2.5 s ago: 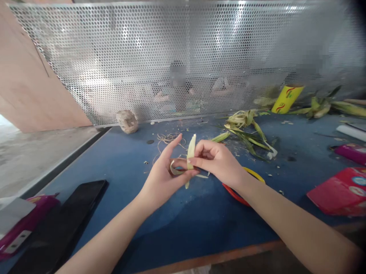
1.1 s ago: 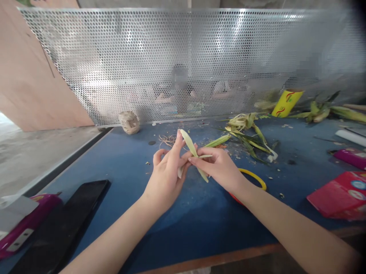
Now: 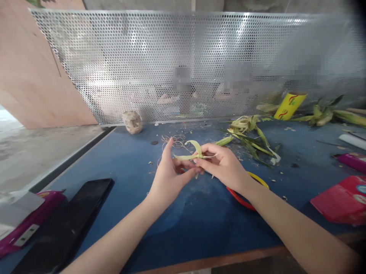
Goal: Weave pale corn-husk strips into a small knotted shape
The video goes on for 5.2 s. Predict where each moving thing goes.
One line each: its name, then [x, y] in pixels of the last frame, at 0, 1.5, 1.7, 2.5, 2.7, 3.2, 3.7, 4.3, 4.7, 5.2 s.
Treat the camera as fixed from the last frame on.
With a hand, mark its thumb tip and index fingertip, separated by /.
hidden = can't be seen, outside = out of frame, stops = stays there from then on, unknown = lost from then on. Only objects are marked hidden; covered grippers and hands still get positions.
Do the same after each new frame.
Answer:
pale woven corn-husk strips: [198, 155] [190, 160] [190, 163] [194, 160] [196, 155] [198, 159] [199, 163] [197, 161] [189, 160] [188, 161]
left hand: [202, 170]/[174, 140] [195, 163]/[171, 135] [196, 168]/[179, 137] [194, 162]/[179, 132] [195, 159]/[177, 130] [190, 163]/[176, 131] [189, 154]/[186, 139] [186, 152]/[178, 142] [177, 151]/[175, 141] [195, 165]/[183, 137]
right hand: [195, 161]/[195, 159] [197, 158]/[183, 155] [196, 159]/[184, 163] [201, 153]/[190, 165] [201, 154]/[187, 157] [194, 163]/[196, 160] [195, 166]/[196, 173] [196, 157]/[193, 166] [194, 159]/[187, 162] [196, 160]/[193, 152]

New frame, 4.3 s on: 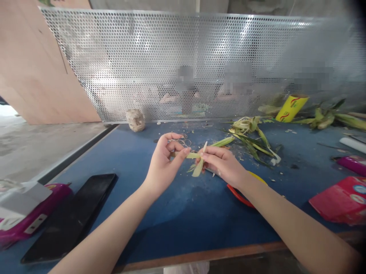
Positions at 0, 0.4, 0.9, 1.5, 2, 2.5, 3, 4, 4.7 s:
pale woven corn-husk strips: [200, 158] [192, 157] [191, 158] [191, 157] [190, 157] [197, 157] [199, 171] [195, 169] [193, 168]
left hand: [189, 149]/[181, 139] [180, 148]/[179, 138] [198, 162]/[187, 134] [198, 159]/[185, 132] [196, 158]/[178, 130] [197, 154]/[189, 139] [196, 169]/[197, 139] [191, 172]/[199, 143] [190, 174]/[196, 139]
right hand: [199, 154]/[196, 162] [197, 156]/[189, 159] [199, 157]/[196, 150] [202, 157]/[198, 151] [204, 154]/[200, 150] [210, 147]/[201, 145] [201, 173]/[199, 174] [199, 170]/[196, 169] [195, 167]/[191, 167]

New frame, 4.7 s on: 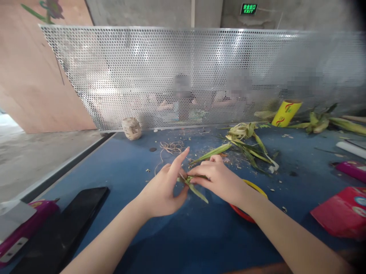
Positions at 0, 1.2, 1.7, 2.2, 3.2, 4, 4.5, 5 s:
pale woven corn-husk strips: [188, 181] [191, 168] [189, 169] [189, 170] [190, 172] [188, 171] stops
left hand: [185, 188]/[191, 150] [185, 166]/[169, 139] [187, 167]/[170, 139] [187, 165]/[169, 140] [189, 166]/[174, 142] [187, 165]/[165, 140] [184, 161]/[162, 138] [187, 165]/[169, 137]
right hand: [190, 179]/[187, 179] [192, 171]/[193, 172] [189, 173]/[188, 174] [189, 173]/[186, 174] [189, 173]/[186, 176] [186, 173]/[186, 175] [190, 168]/[197, 167] [189, 175]/[188, 157]

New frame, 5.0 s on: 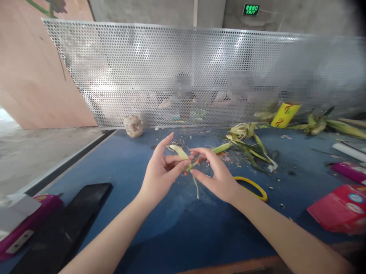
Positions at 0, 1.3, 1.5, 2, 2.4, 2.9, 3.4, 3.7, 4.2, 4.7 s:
pale woven corn-husk strips: [190, 165] [193, 172] [192, 167] [194, 169] [198, 165] [197, 163] [197, 161] [197, 160] [197, 161] [192, 168]
left hand: [191, 162]/[173, 135] [195, 167]/[187, 143] [191, 161]/[184, 143] [194, 164]/[177, 133] [197, 167]/[174, 131] [196, 172]/[177, 143] [197, 169]/[185, 149] [194, 168]/[181, 147] [192, 161]/[177, 143] [191, 162]/[171, 140]
right hand: [192, 171]/[191, 154] [194, 171]/[195, 171] [195, 168]/[194, 168] [195, 166]/[189, 167] [198, 163]/[194, 165] [192, 167]/[194, 166] [193, 166]/[195, 163] [193, 165]/[196, 163] [192, 169]/[194, 166] [195, 161]/[183, 170]

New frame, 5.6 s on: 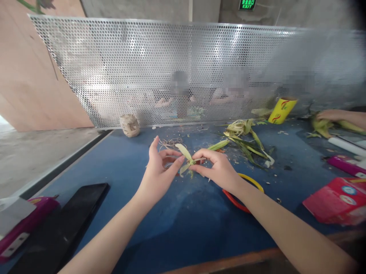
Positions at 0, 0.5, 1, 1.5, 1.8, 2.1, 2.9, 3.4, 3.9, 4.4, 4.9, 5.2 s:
pale woven corn-husk strips: [191, 162] [192, 160] [192, 163] [192, 161] [193, 160] [193, 160] [186, 163] [187, 166] [188, 166] [190, 164] [185, 162] [183, 160]
left hand: [185, 157]/[160, 137] [188, 161]/[169, 136] [187, 165]/[172, 134] [189, 164]/[173, 139] [191, 164]/[174, 138] [190, 165]/[174, 139] [187, 158]/[173, 140] [186, 157]/[177, 144] [187, 169]/[177, 140] [192, 168]/[175, 135] [188, 163]/[170, 139] [186, 158]/[172, 141]
right hand: [189, 167]/[191, 165] [191, 166]/[193, 161] [188, 169]/[191, 164] [190, 166]/[192, 162] [190, 165]/[191, 160] [191, 164]/[191, 161] [189, 169]/[186, 157] [189, 172]/[191, 162] [190, 171]/[189, 171] [193, 168]/[195, 173] [189, 166]/[186, 169] [190, 156]/[184, 166]

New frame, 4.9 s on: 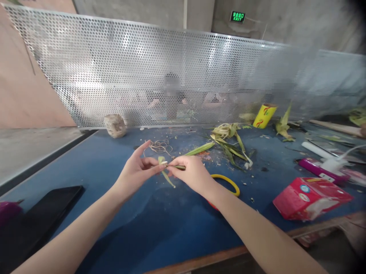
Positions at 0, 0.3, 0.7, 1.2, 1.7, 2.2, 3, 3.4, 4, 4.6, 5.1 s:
left hand: [166, 166]/[151, 141] [164, 161]/[153, 144] [164, 162]/[159, 147] [163, 162]/[157, 146] [161, 161]/[156, 144] [160, 162]/[158, 143] [164, 166]/[163, 147] [163, 165]/[161, 146] [162, 164]/[163, 149] [162, 166]/[157, 141] [160, 163]/[154, 143]
right hand: [167, 169]/[165, 172] [168, 159]/[162, 169] [165, 167]/[166, 170] [168, 162]/[163, 167] [169, 161]/[164, 165] [169, 169]/[166, 166] [170, 166]/[169, 172] [167, 167]/[169, 172] [170, 164]/[166, 164] [168, 167]/[167, 165] [167, 177]/[154, 177]

